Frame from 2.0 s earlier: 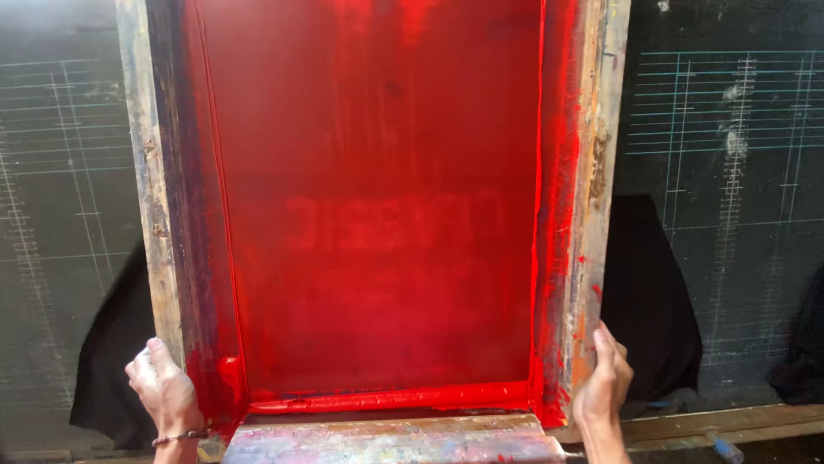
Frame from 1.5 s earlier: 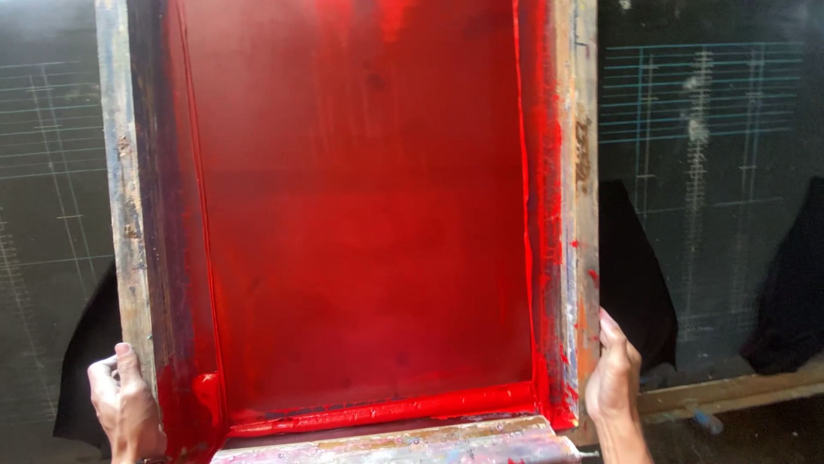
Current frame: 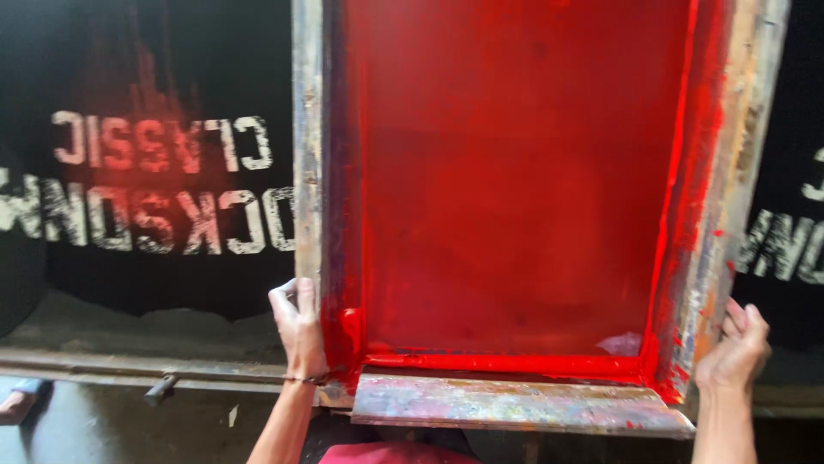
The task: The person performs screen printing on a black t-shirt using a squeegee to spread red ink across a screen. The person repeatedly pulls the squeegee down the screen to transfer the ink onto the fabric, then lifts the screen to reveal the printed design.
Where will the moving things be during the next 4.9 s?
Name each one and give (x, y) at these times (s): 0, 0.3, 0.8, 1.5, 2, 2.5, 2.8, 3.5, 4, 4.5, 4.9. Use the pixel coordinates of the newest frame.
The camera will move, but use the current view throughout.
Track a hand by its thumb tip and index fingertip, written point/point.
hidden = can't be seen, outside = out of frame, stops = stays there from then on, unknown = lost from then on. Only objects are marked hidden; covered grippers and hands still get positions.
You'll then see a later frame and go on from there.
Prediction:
wooden printing screen with red mesh: (518, 155) (524, 148) (520, 145) (434, 132) stops
paint-stained wooden squeegee: (519, 405) (524, 403) (507, 393) hidden hidden hidden hidden hidden hidden hidden hidden
left hand: (302, 283)/(300, 285) (312, 284)/(304, 285) (307, 311)/(303, 295) (241, 325)/(247, 320) (215, 319)/(219, 319) (231, 313)/(234, 313) (236, 332)/(219, 346) (234, 345)/(214, 354) (238, 356)/(218, 364) (243, 358)/(232, 364) (240, 359)/(227, 363)
right hand: (752, 310)/(728, 302) (744, 310)/(726, 302) (706, 299)/(707, 281) (394, 307)/(393, 294) (366, 318)/(366, 310) (347, 304)/(352, 296) (345, 303)/(350, 310) (350, 306)/(341, 317) (347, 302)/(341, 311) (351, 304)/(361, 310) (361, 310)/(358, 321)

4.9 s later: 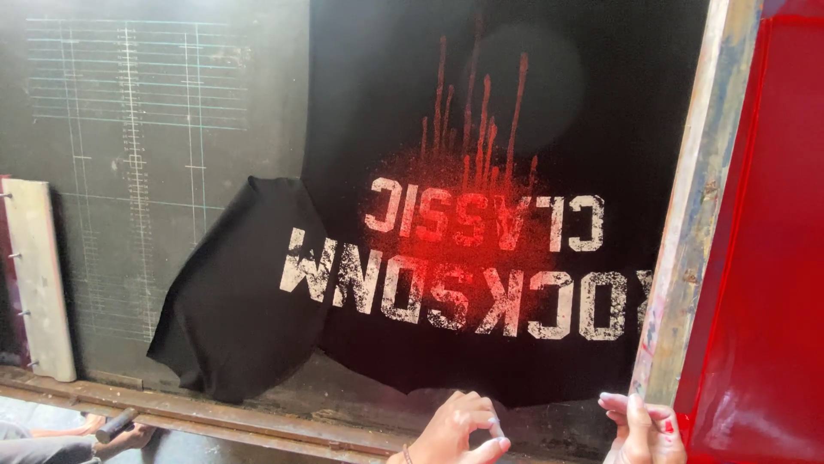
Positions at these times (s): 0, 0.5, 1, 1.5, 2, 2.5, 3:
left hand: (506, 443)/(492, 446) (507, 450)/(492, 457) outside outside stops
right hand: (637, 397)/(631, 409) (646, 410)/(632, 412) (631, 420)/(623, 426) (624, 430)/(630, 445) (629, 434)/(618, 439) stops

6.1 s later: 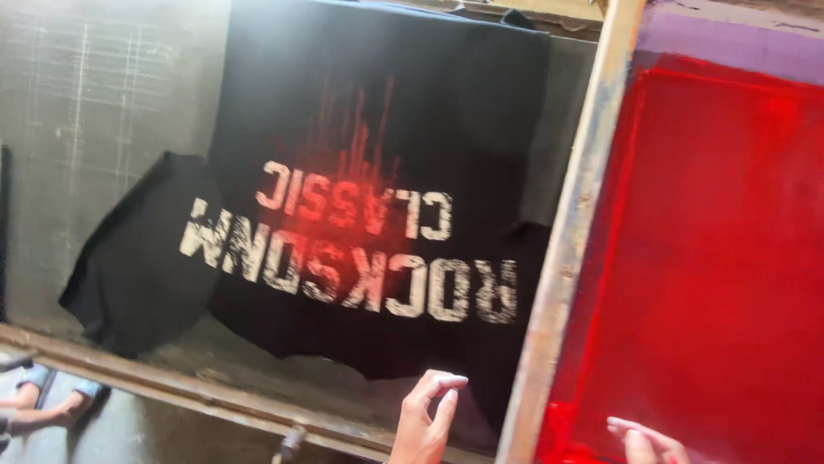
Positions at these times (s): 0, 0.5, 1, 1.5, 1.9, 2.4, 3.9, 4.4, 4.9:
wooden printing screen with red mesh: (740, 264) (740, 264) (740, 264) (740, 264) (740, 264) (740, 264) (740, 264) (740, 264) (715, 254)
left hand: (452, 391)/(465, 385) (346, 379)/(361, 375) (333, 380)/(347, 377) (343, 375)/(357, 373) (349, 372)/(364, 374) (347, 379)/(365, 374) (499, 374)/(482, 340) (508, 359)/(490, 329) (486, 327)/(468, 308)
right hand: (613, 425)/(595, 417) (432, 401)/(422, 400) (415, 403)/(406, 400) (422, 392)/(410, 388) (416, 381)/(410, 379) (405, 375)/(408, 395) unknown

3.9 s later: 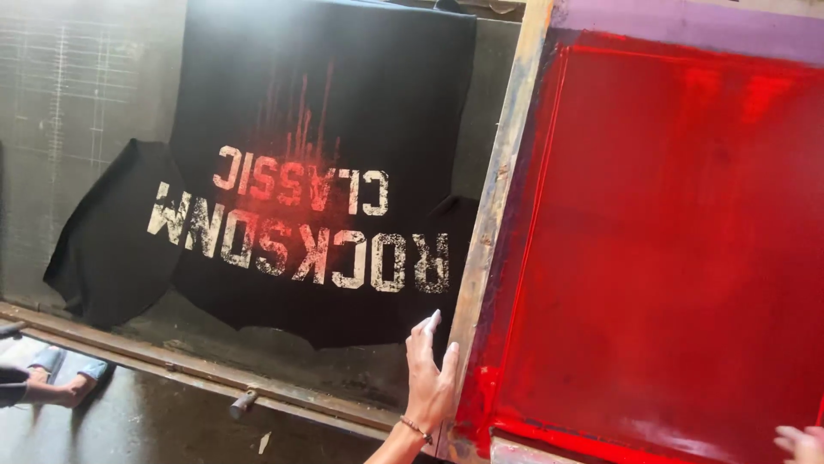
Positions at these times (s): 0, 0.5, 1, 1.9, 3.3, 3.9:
wooden printing screen with red mesh: (695, 238) (695, 238) (673, 227) (658, 243) (638, 280) (647, 256)
paint-stained wooden squeegee: (534, 455) (534, 455) outside outside outside outside
left hand: (453, 344)/(438, 313) (459, 329)/(445, 302) (441, 299)/(427, 283) (424, 267)/(423, 262) (429, 290)/(425, 273) (415, 285)/(415, 269)

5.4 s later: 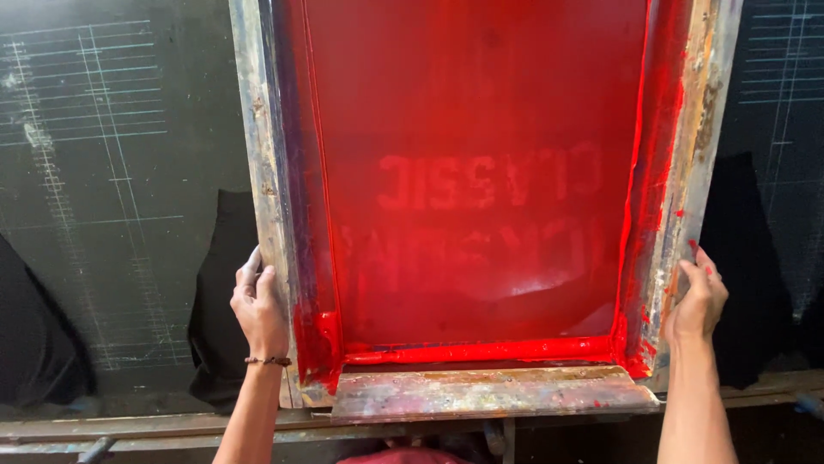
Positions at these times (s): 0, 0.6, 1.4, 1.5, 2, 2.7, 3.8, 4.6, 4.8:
wooden printing screen with red mesh: (476, 148) (479, 160) (477, 175) stops
paint-stained wooden squeegee: (493, 393) (495, 397) (498, 407) (499, 405) (503, 407) (503, 404) (495, 389) (495, 374) (512, 371)
left hand: (267, 271)/(258, 248) (271, 281)/(260, 257) (272, 283)/(263, 263) (273, 275)/(264, 257) (274, 261)/(259, 248) (271, 263)/(264, 247) (398, 409)/(399, 387) (401, 387)/(389, 374) (401, 387)/(400, 370)
right hand: (685, 264)/(692, 244) (689, 271)/(693, 247) (699, 272)/(704, 251) (701, 263)/(703, 244) (711, 252)/(703, 230) (697, 251)/(695, 226) (591, 409)/(582, 375) (583, 374)/(599, 354) (607, 380)/(620, 354)

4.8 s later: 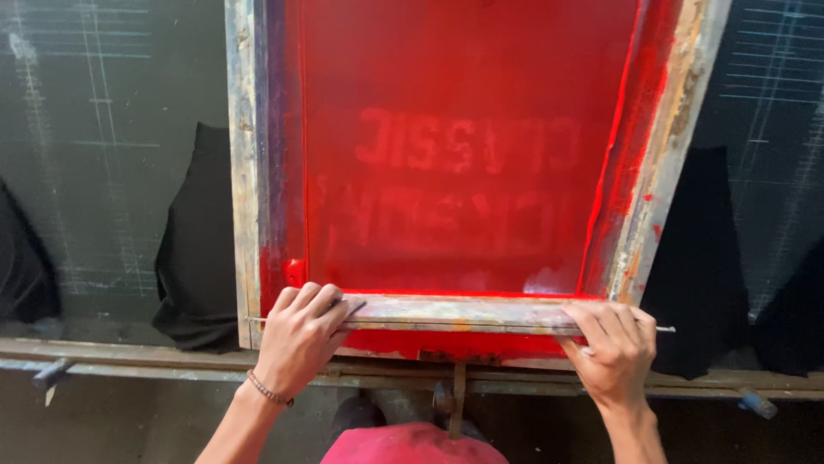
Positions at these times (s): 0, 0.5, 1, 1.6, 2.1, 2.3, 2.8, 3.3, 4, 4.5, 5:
paint-stained wooden squeegee: (461, 313) (488, 269) (611, 119) (425, 260) (440, 321) (455, 323) (461, 312) (465, 309) (463, 306) (455, 314) (451, 313)
left hand: (354, 319)/(355, 302) (381, 308)/(377, 290) (443, 324)/(437, 291) (404, 271)/(430, 237) (393, 310)/(393, 311) (381, 312)/(383, 307) (372, 324)/(368, 300) (359, 322)/(353, 299) (376, 311)/(367, 290) (368, 327)/(362, 301) (369, 323)/(357, 297)
right hand: (549, 328)/(566, 308) (477, 278)/(518, 295) (545, 210)/(571, 188) (458, 285)/(453, 249) (498, 339)/(528, 316) (509, 341)/(545, 333) (527, 323)/(565, 316) (563, 316)/(572, 325) (529, 324)/(568, 319) (527, 336)/(560, 324) (519, 336)/(548, 324)

